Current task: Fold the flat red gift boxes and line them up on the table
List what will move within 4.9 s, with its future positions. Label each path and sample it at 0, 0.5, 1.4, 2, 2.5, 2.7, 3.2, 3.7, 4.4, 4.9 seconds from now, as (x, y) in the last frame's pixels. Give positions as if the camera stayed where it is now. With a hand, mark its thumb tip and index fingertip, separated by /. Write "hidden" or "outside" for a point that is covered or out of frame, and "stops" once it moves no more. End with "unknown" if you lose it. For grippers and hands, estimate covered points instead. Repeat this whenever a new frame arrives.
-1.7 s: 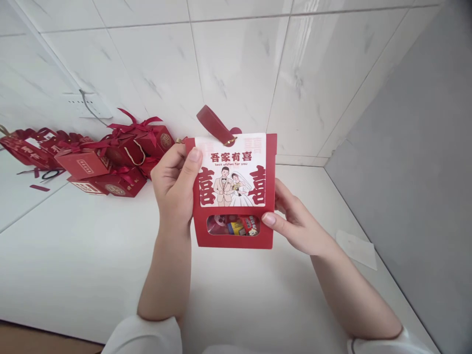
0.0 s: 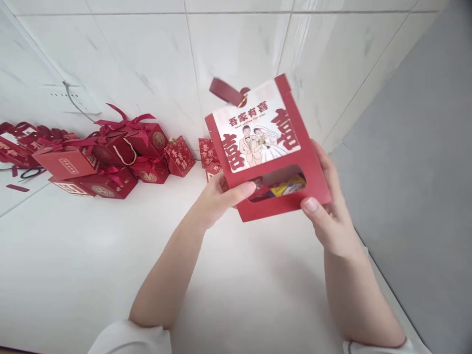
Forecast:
red gift box with wedding couple card and window: (265, 152) (261, 215) (277, 189) (261, 176) (271, 180) (274, 185) (291, 204) (252, 177) (237, 194) (241, 193)
left hand: (253, 183)/(258, 165) (239, 215)/(250, 191) (200, 187)/(225, 151) (200, 195)/(216, 157) unknown
right hand: (301, 197)/(313, 145) (286, 207)/(269, 189) (306, 209)/(286, 181) (300, 199)/(285, 198) (292, 190)/(275, 195) (296, 203)/(286, 193) (320, 206)/(302, 192) (308, 193)/(295, 183) (249, 191)/(246, 183) (254, 194)/(249, 187)

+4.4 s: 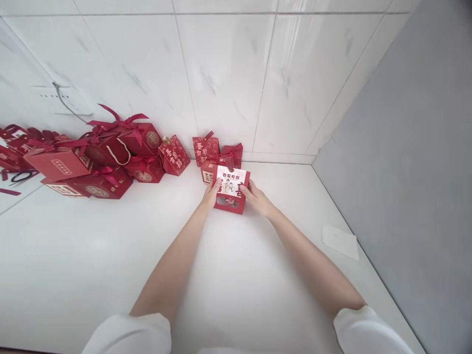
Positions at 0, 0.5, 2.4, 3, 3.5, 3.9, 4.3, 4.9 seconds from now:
red gift box with wedding couple card and window: (231, 190) (235, 189) (240, 197) (229, 194) (244, 191) (239, 188) stops
right hand: (241, 186)/(239, 179) (246, 189)/(242, 183) (258, 201)/(255, 188) (268, 193)/(256, 188) (259, 193)/(250, 188) (256, 192)/(247, 189) (258, 194)/(253, 181) (258, 193)/(253, 186)

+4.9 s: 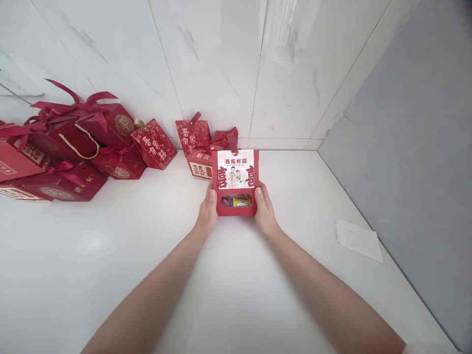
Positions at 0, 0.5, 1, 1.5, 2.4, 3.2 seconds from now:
red gift box with wedding couple card and window: (236, 183) (236, 183) (236, 183) (236, 183) (249, 175) (236, 175)
left hand: (213, 189)/(218, 176) (214, 189)/(222, 182) (215, 189)/(223, 184) (215, 189)/(223, 184) (227, 200)/(224, 180) (222, 196)/(219, 177)
right hand: (258, 188)/(251, 179) (258, 188)/(251, 180) (257, 188)/(251, 181) (257, 188)/(251, 181) (269, 183)/(253, 178) (261, 183)/(253, 173)

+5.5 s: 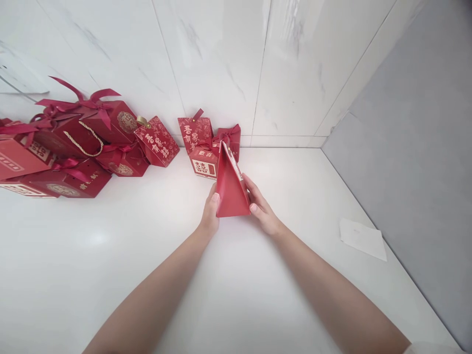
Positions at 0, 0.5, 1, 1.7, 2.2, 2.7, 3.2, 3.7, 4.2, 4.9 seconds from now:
red gift box with wedding couple card and window: (232, 185) (258, 210) (245, 178) (230, 182) (249, 187) (247, 186) (247, 186) (246, 186) (246, 187) (241, 176)
left hand: (216, 192)/(228, 179) (245, 246)/(251, 189) (232, 197)/(229, 183) (214, 191)/(225, 179) (250, 217)/(242, 182) (248, 214)/(232, 177) (248, 214)/(232, 178) unknown

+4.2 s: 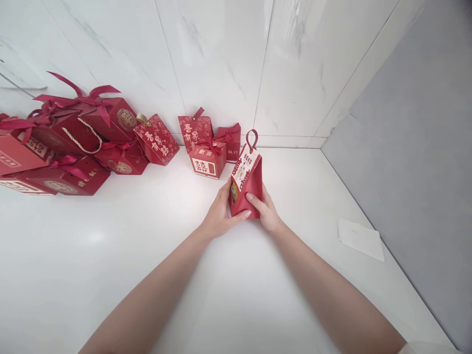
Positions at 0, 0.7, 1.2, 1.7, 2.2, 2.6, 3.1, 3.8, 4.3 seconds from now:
red gift box with wedding couple card and window: (246, 186) (241, 176) (240, 177) (240, 177) (239, 176) (239, 177) (243, 194) (250, 206) (246, 214)
left hand: (247, 214)/(232, 177) (222, 187)/(228, 179) (223, 187)/(228, 179) (223, 187)/(227, 181) (223, 186)/(227, 181) (221, 186)/(225, 178) (235, 196)/(231, 181) (242, 204)/(237, 187) (235, 206)/(237, 192)
right hand: (248, 193)/(249, 172) (264, 182)/(253, 173) (262, 182)/(251, 179) (261, 182)/(250, 178) (261, 182)/(251, 180) (259, 183)/(255, 186) (278, 182)/(257, 187) (273, 190)/(265, 187) (280, 223)/(282, 212)

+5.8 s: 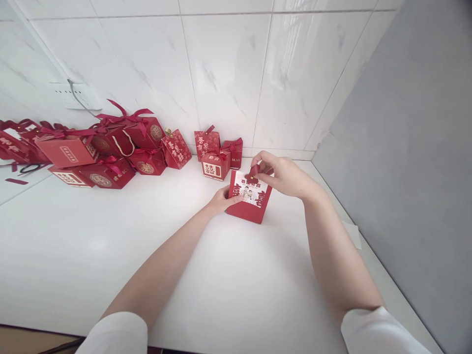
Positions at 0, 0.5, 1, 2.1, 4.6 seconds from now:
left hand: (243, 198)/(243, 189) (247, 212)/(244, 188) (244, 201)/(243, 185) (241, 199)/(243, 184) unknown
right hand: (261, 175)/(253, 170) (261, 161)/(259, 161) (266, 167)/(263, 166) (272, 179)/(273, 171) unknown

